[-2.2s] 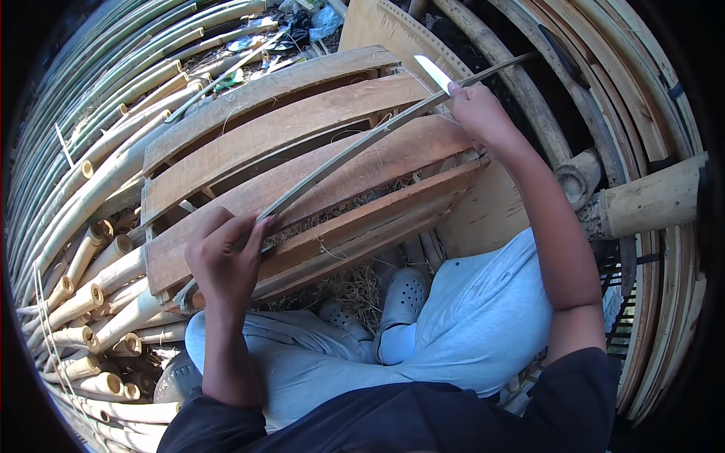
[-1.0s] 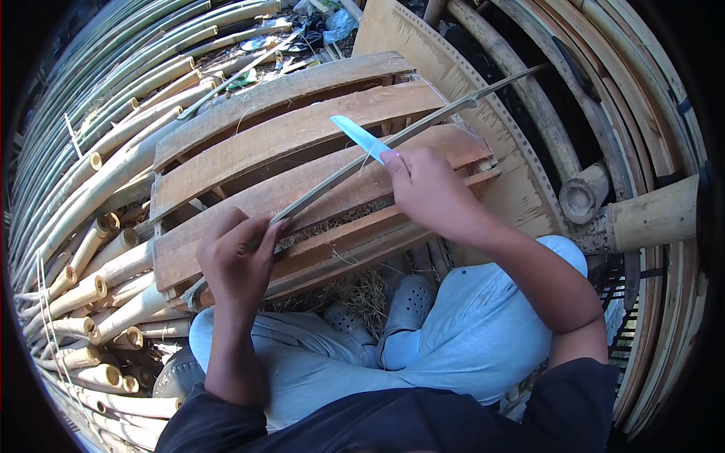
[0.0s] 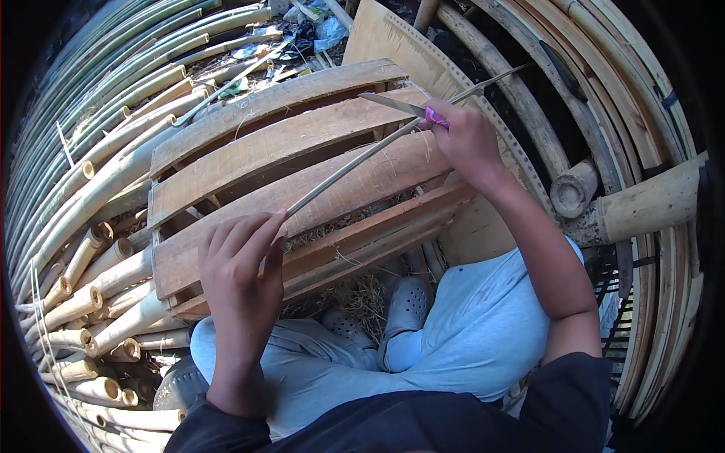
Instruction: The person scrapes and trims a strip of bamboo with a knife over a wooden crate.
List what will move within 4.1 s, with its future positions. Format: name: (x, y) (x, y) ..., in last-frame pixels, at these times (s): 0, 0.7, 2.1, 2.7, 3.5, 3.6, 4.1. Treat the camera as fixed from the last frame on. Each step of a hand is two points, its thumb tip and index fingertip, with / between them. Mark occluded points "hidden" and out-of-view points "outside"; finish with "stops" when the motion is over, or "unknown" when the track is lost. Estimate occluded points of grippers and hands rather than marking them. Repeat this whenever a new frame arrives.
long bamboo strip: (372, 153) (381, 151) (374, 162) (372, 162) (365, 165) stops
knife with pink handle: (424, 112) (461, 103) (409, 136) (395, 146) (351, 193) (340, 220) (343, 206)
left hand: (277, 236)/(281, 209) (264, 243)/(283, 213) (274, 245)/(285, 220) (276, 244)/(285, 222) (276, 238)/(272, 225) (275, 238)/(271, 225) (279, 239)/(278, 225)
right hand: (429, 117)/(428, 117) (466, 107)/(471, 119) (405, 148)/(414, 172) (394, 152)/(405, 178) (352, 202)/(368, 225) (345, 218)/(364, 237) (330, 241)/(332, 226)

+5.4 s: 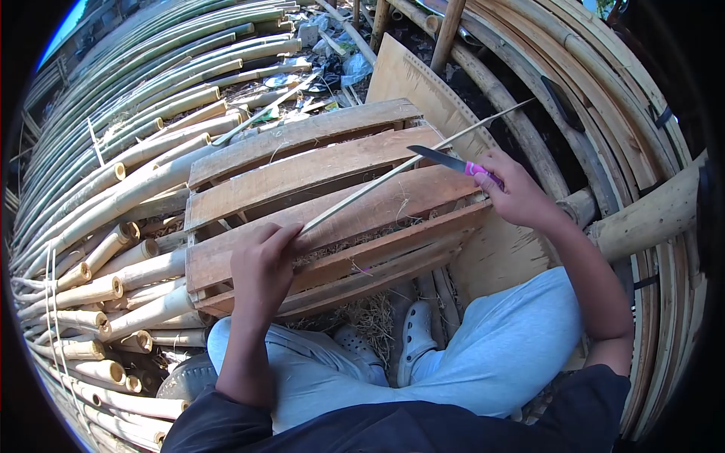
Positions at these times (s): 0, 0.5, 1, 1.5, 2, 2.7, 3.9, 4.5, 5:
long bamboo strip: (387, 177) (419, 163) (438, 152) (452, 174) (419, 162) (424, 170) (418, 176) stops
knife with pink handle: (466, 168) (466, 168) (475, 159) (481, 148) (468, 149) (470, 138) (445, 151) (420, 169) (436, 160)
left hand: (292, 240)/(297, 227) (315, 232)/(323, 214) (343, 199)/(338, 202) (383, 226)/(373, 222) (337, 213)/(326, 207) (353, 225)/(340, 225) stops
right hand: (479, 176)/(474, 178) (483, 175)/(479, 169) (490, 169)/(486, 166) (492, 158)/(491, 160) (480, 161)/(480, 160) (473, 139)/(477, 154) (450, 147)/(459, 172) (429, 164)/(441, 189) (440, 155)/(449, 180)

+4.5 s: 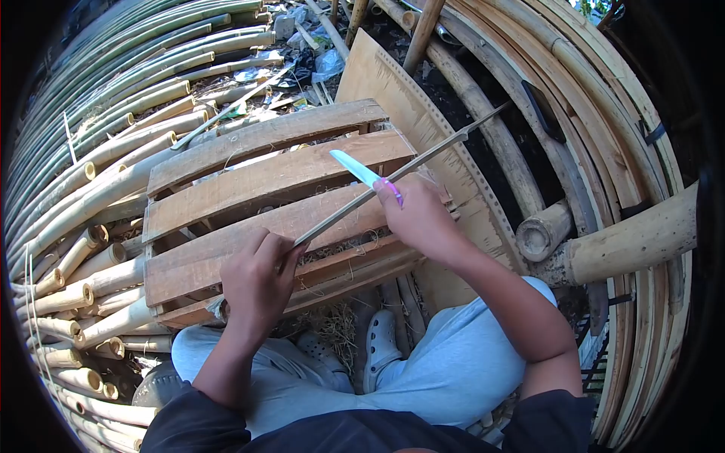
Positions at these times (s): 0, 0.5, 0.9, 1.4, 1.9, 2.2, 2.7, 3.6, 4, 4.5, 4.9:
long bamboo strip: (369, 194) (367, 194) (366, 194) (363, 195) (365, 195) (361, 193) (359, 196) (357, 201) (354, 193) (375, 198) (369, 199)
knife with pink handle: (377, 182) (395, 173) (408, 160) (381, 178) (396, 166) (388, 174) (399, 166) (365, 190) (411, 153) (444, 151) (413, 165)
right hand: (386, 178)/(399, 204) (399, 168)/(409, 194) (406, 163)/(416, 188) (377, 183)/(391, 212) (397, 169)/(407, 194) (397, 166)/(409, 190) (386, 176)/(397, 206) (378, 191)/(374, 186) (415, 160)/(413, 150) (440, 157)/(442, 168) (414, 168)/(422, 194)

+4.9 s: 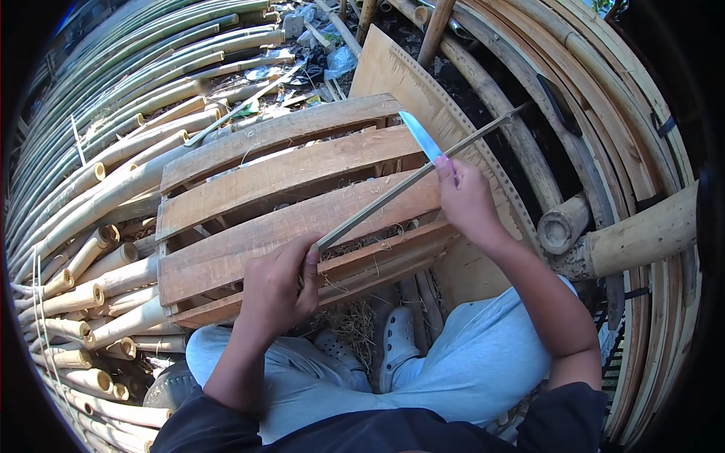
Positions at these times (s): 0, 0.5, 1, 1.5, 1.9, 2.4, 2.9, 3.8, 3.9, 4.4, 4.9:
knife with pink handle: (437, 157) (416, 170) (444, 156) (453, 149) (440, 158) (402, 193) (431, 171) (367, 228) (406, 185) (411, 180) (412, 183)
right hand: (439, 160)/(446, 187) (425, 165)/(435, 190) (439, 160)/(446, 184) (446, 155)/(453, 183) (433, 164)/(440, 190) (414, 186)/(419, 213) (419, 178)/(429, 214) (377, 222)/(392, 250) (409, 185)/(415, 222) (401, 194)/(408, 230) (401, 193)/(411, 229)

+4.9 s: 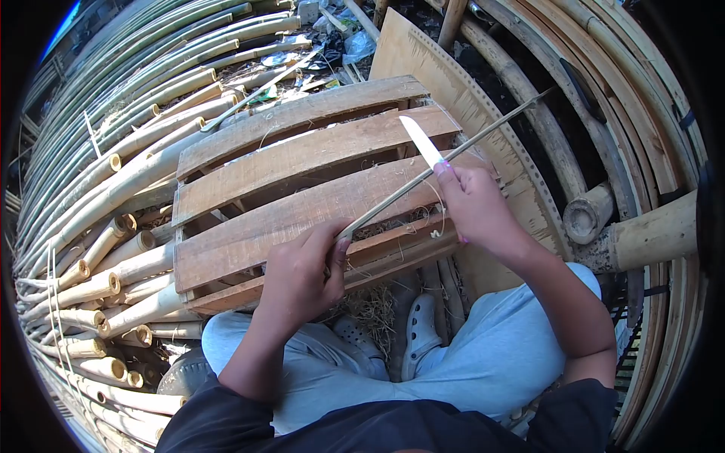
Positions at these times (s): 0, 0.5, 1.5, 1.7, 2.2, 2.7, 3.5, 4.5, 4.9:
long bamboo strip: (421, 178) (426, 176) (421, 178) (420, 188) (417, 191) (423, 189) (424, 189) (409, 177) (390, 162)
knife with pink handle: (438, 164) (405, 196) (423, 163) (417, 171) (412, 176) (413, 180) (412, 177) (413, 167) (458, 129)
left hand: (342, 239)/(349, 222) (346, 240)/(353, 220) (346, 239)/(351, 219) (344, 243)/(352, 230) (349, 248)/(348, 243) (265, 205)/(256, 179) (287, 201)/(291, 182) (322, 243)/(331, 223) (267, 240)/(280, 220)
right hand: (428, 174)/(437, 212) (407, 200)/(418, 226) (420, 184)/(433, 173) (419, 193)/(429, 182) (418, 198)/(424, 182) (420, 201)/(424, 184) (418, 201)/(424, 185) (410, 185)/(424, 172) (459, 131)/(462, 151)

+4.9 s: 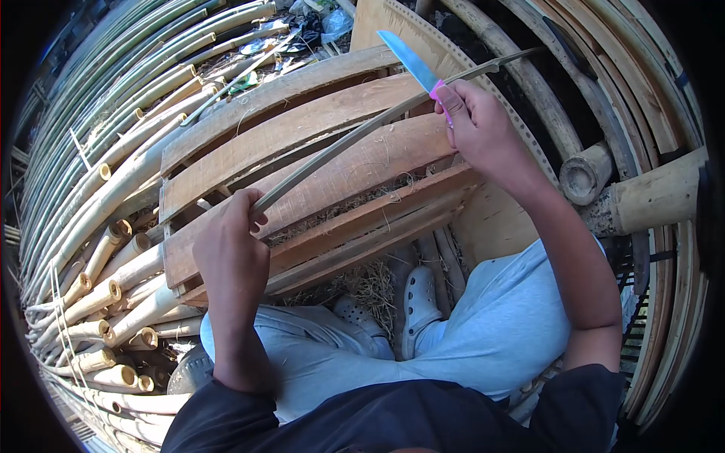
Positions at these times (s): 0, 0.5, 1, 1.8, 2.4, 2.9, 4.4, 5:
knife with pink handle: (434, 87) (454, 79) (446, 81) (406, 104) (420, 100) (447, 83) (416, 98) (408, 99)
left hand: (246, 223)/(256, 200) (278, 197)/(258, 213) (280, 198)/(260, 216) (278, 197)/(260, 217) (280, 199)/(261, 220) (282, 201)/(265, 212) (283, 204)/(268, 209) (283, 205)/(272, 206)
right hand: (435, 89)/(441, 111) (454, 79)/(459, 93) (443, 80)/(450, 100) (419, 96)/(429, 119) (426, 98)/(437, 119) (446, 82)/(459, 107) (421, 93)/(435, 121) (416, 92)/(432, 119)

